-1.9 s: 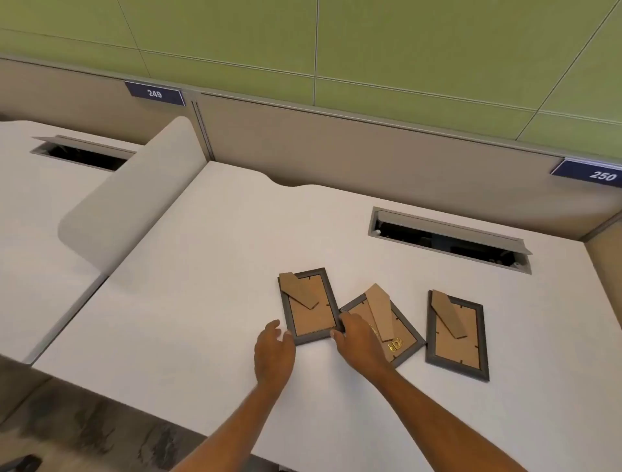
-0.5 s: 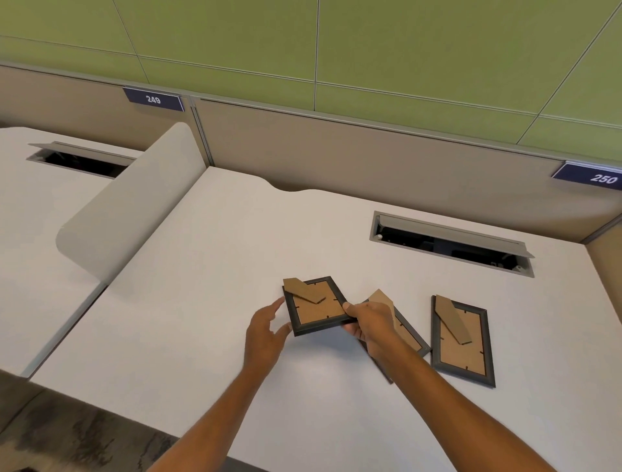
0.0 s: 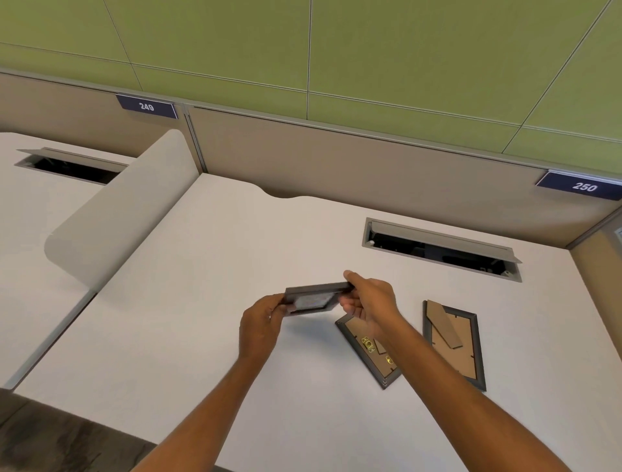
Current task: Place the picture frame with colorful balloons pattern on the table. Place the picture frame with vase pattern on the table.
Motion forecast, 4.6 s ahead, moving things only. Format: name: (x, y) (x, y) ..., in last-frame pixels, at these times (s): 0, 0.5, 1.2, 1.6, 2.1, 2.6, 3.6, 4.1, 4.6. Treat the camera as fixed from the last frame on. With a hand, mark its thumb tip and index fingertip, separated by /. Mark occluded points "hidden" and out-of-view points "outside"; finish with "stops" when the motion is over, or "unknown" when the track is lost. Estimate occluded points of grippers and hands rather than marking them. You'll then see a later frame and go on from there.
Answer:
brown picture frame with birthday balloons: (315, 299) (307, 302) (301, 286) (294, 274) (290, 269) (291, 273) stops
left hand: (282, 306)/(290, 298) (279, 285)/(286, 298) (275, 271)/(282, 285) (270, 263)/(278, 272) (266, 259)/(275, 266) (266, 267)/(274, 273) (272, 308)/(283, 320) (355, 369)/(357, 372) (366, 375)/(363, 368)
right hand: (348, 274)/(347, 289) (343, 266)/(340, 282) (340, 245)/(314, 266) (330, 237)/(302, 255) (326, 236)/(297, 249) (325, 240)/(297, 253) (374, 282)/(371, 294) (416, 340)/(429, 355) (412, 347)/(423, 361)

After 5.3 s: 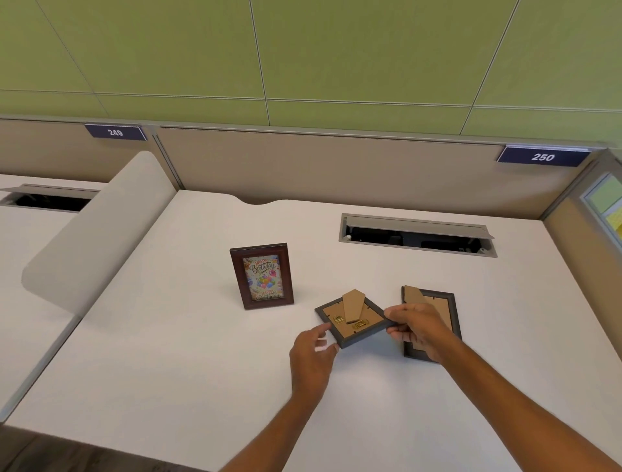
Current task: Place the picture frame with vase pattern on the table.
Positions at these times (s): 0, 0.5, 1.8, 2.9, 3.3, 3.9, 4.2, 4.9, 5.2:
black picture frame with flower vase: (355, 317) (358, 307) (359, 313) (356, 308) (350, 300) (342, 280) (342, 275) stops
left hand: (336, 346)/(329, 327) (325, 318)/(330, 306) (328, 301)/(335, 301) (326, 306)/(333, 294) (322, 298)/(326, 287) (318, 279)/(322, 271) (319, 275)/(323, 267) (314, 291)/(305, 288) (325, 307)/(328, 306)
right hand: (388, 315)/(387, 317) (385, 289)/(383, 300) (385, 268)/(380, 280) (392, 257)/(370, 273) (372, 250)/(357, 270) (360, 242)/(349, 257) (359, 240)/(349, 254) (376, 233)/(363, 252) (402, 250)/(388, 268)

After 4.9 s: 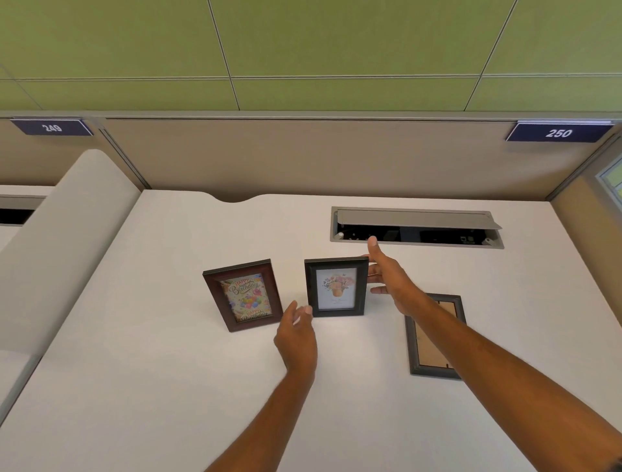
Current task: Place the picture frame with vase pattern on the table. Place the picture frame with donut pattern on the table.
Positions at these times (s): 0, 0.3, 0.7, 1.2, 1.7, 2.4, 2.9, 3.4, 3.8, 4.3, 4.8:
brown picture frame with donuts: (437, 335) (437, 335) (437, 335) (440, 336) (434, 335) (429, 338) (408, 343) (374, 340) (359, 350) (332, 358) (300, 355)
left hand: (306, 310)/(296, 305) (320, 329)/(323, 326) (375, 343)/(378, 351) (410, 347)/(415, 362) (402, 355)/(412, 364) (394, 357)/(402, 338) (368, 354)/(382, 338) (338, 344)/(343, 333) (331, 346)/(338, 334) (301, 363)/(308, 346) (271, 360)/(276, 345)
right hand: (374, 242)/(359, 260) (406, 263)/(388, 278) (458, 304)/(439, 319) (486, 339)/(477, 353) (470, 344)/(476, 359) (471, 345)/(470, 343) (453, 344)/(444, 348) (425, 320)/(394, 339) (406, 318)/(372, 335) (373, 321)/(342, 328) (333, 319)/(306, 333)

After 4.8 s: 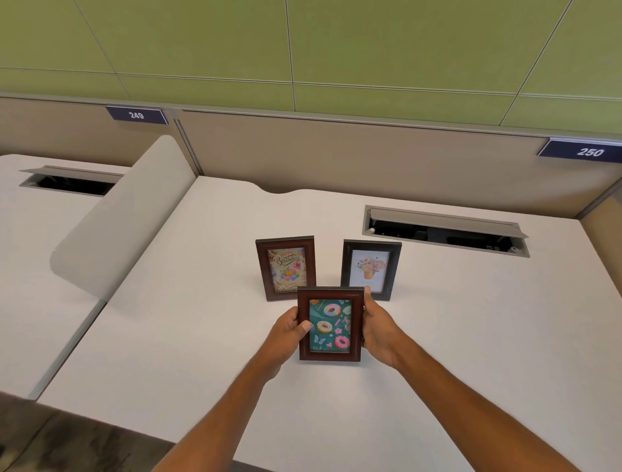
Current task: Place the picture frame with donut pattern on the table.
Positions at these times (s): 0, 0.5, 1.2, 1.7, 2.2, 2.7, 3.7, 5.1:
brown picture frame with donuts: (330, 325) (331, 327) (331, 326) (328, 325) (302, 308) (239, 274) (195, 174) (201, 176)
left hand: (308, 321)/(312, 311) (308, 327)/(311, 318) (297, 299)/(315, 311) (293, 295)/(310, 308) (251, 283)/(280, 289) (168, 265)/(212, 267) (148, 157)/(177, 168) (164, 170)/(185, 174)
right hand: (366, 291)/(339, 303) (366, 293)/(343, 306) (370, 296)/(349, 311) (364, 292)/(344, 304) (329, 265)/(313, 288) (264, 222)/(250, 252) (201, 129)/(200, 161) (206, 140)/(203, 161)

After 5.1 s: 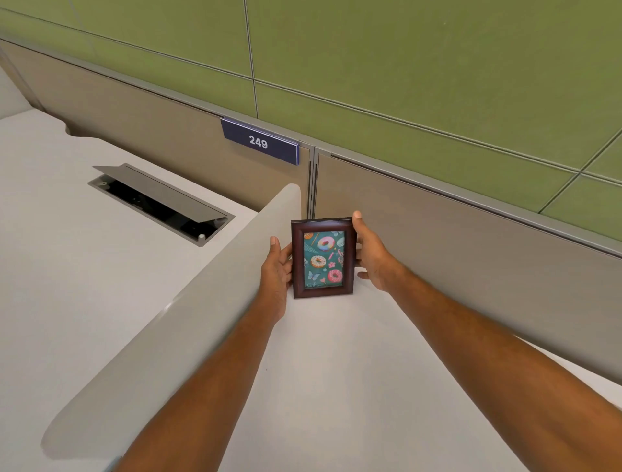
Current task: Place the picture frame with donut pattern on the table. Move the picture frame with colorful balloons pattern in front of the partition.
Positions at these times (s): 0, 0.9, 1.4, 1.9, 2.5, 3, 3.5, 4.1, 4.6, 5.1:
brown picture frame with birthday balloons: outside outside outside outside outside outside outside outside (603, 386) (592, 387)
left hand: (276, 239)/(299, 245) (326, 361)/(335, 356) (455, 457)/(446, 452) outside outside outside outside/(516, 449) (603, 387)/(593, 372) (576, 361)/(563, 350) (564, 361)/(553, 349)
right hand: (357, 214)/(338, 240) (482, 287)/(428, 315) outside/(592, 471) outside outside outside outside outside outside outside

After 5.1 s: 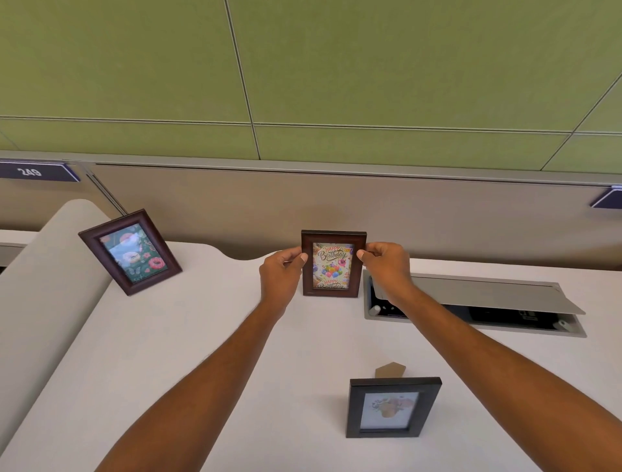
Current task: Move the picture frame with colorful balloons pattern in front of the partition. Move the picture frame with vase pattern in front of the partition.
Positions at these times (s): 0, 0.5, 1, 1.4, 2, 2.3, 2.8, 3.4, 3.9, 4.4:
black picture frame with flower vase: (391, 409) (391, 409) (391, 409) (391, 409) (391, 409) (391, 409) (391, 409) (387, 407) (385, 414) (422, 420)
left hand: (301, 256)/(301, 251) (298, 244)/(307, 253) (301, 224)/(319, 251) (299, 226)/(320, 249) (289, 238)/(310, 260) (274, 261)/(289, 279) (284, 350)/(300, 365) (339, 382)/(359, 392) (345, 382)/(363, 385) (385, 372)/(401, 380)
right hand: (361, 248)/(362, 251) (351, 244)/(355, 254) (366, 228)/(356, 247) (363, 228)/(354, 248) (362, 230)/(352, 247) (369, 233)/(365, 246) (440, 293)/(418, 306) (446, 382)/(416, 385) (440, 380)/(416, 380) (508, 397)/(460, 383)

